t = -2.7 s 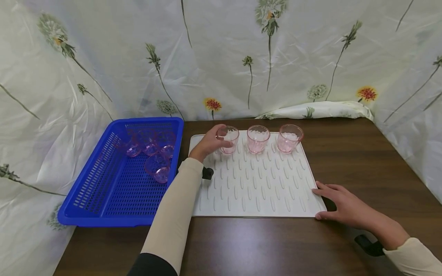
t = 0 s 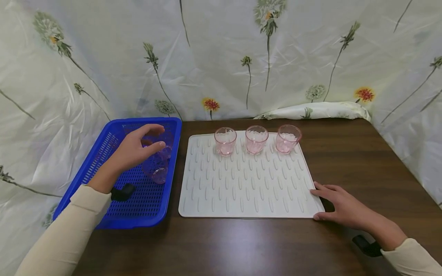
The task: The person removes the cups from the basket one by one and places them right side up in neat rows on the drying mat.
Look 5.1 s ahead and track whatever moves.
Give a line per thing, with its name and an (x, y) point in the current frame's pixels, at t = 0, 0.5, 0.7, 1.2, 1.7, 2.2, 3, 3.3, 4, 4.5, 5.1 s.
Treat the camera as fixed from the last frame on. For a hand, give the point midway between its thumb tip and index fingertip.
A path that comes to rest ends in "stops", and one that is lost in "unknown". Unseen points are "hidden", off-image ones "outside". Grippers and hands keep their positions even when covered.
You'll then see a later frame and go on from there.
pink translucent cup: (156, 170) (156, 170) (156, 170) (156, 170) (156, 170) (157, 169) (156, 169) (152, 165) (165, 138) (195, 114) (198, 122)
left hand: (175, 136) (167, 143) (166, 151) (165, 161) (168, 163) (170, 165) (169, 166) (165, 161) (179, 133) (207, 108) (207, 117)

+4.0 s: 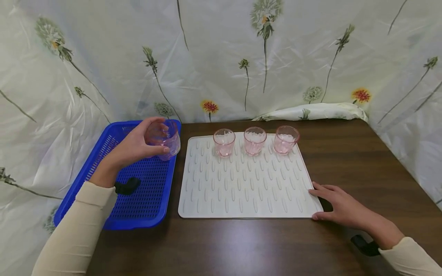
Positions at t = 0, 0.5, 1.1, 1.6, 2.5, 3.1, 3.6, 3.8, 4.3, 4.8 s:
pink translucent cup: (164, 140) (194, 115) (196, 124) (198, 132) (195, 140) stops
left hand: (178, 134) (206, 109) (206, 119) (208, 128) (206, 136) (205, 137) (206, 140) (202, 143) (207, 145) (220, 117)

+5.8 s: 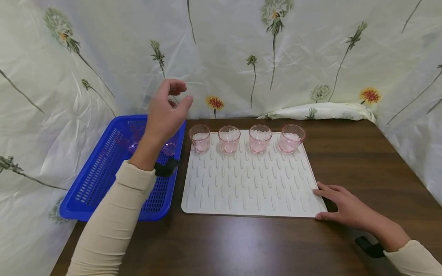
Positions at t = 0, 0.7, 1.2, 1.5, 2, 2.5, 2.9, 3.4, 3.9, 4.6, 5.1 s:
pink translucent cup: (129, 140) (129, 140) (129, 140) (129, 140) (129, 140) (134, 143) (134, 144) (127, 140) (120, 124) (173, 109) (213, 114)
left hand: (197, 93) (141, 121) (137, 130) (136, 131) (141, 135) (143, 138) (143, 139) (137, 134) (129, 118) (183, 105) (223, 112)

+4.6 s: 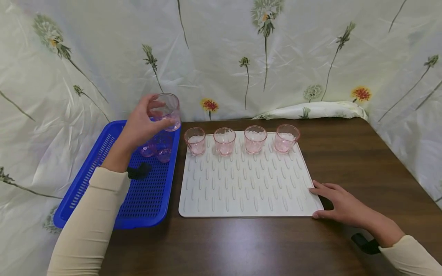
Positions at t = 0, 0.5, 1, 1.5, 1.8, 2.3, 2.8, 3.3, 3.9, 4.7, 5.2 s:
pink translucent cup: (166, 112) (206, 116) (239, 123) (263, 140) (276, 151) (280, 156) (282, 161) stops
left hand: (177, 108) (218, 114) (249, 122) (272, 138) (284, 148) (288, 153) (290, 157) (289, 160) (285, 160) (246, 148) (209, 138)

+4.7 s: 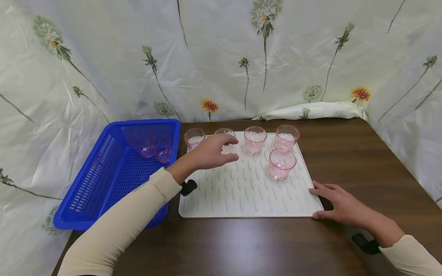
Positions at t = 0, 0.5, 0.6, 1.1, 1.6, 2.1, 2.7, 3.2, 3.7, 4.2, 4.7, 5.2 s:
pink translucent cup: (145, 144) (145, 144) (145, 144) (145, 144) (145, 144) (145, 144) (145, 144) (143, 144) (141, 144) (137, 146) (130, 137) (152, 113)
left hand: (246, 149) (209, 139) (199, 135) (157, 127) (143, 136) (151, 140) (154, 138) (152, 138) (151, 139) (148, 139) (142, 129) (166, 109)

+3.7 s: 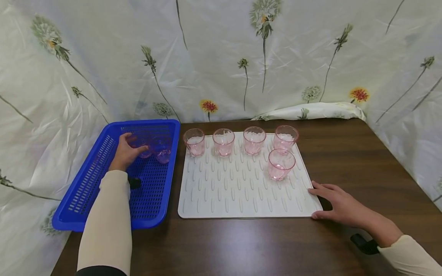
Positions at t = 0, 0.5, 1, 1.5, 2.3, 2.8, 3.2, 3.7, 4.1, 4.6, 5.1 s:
pink translucent cup: (141, 145) (136, 146) (129, 138) (154, 113) (213, 114) (233, 120) (246, 137) (247, 156) (248, 160) (252, 164) (251, 164)
left hand: (150, 140) (147, 139) (141, 130) (165, 109) (223, 111) (241, 118) (254, 133) (255, 150) (256, 155) (260, 158) (260, 161)

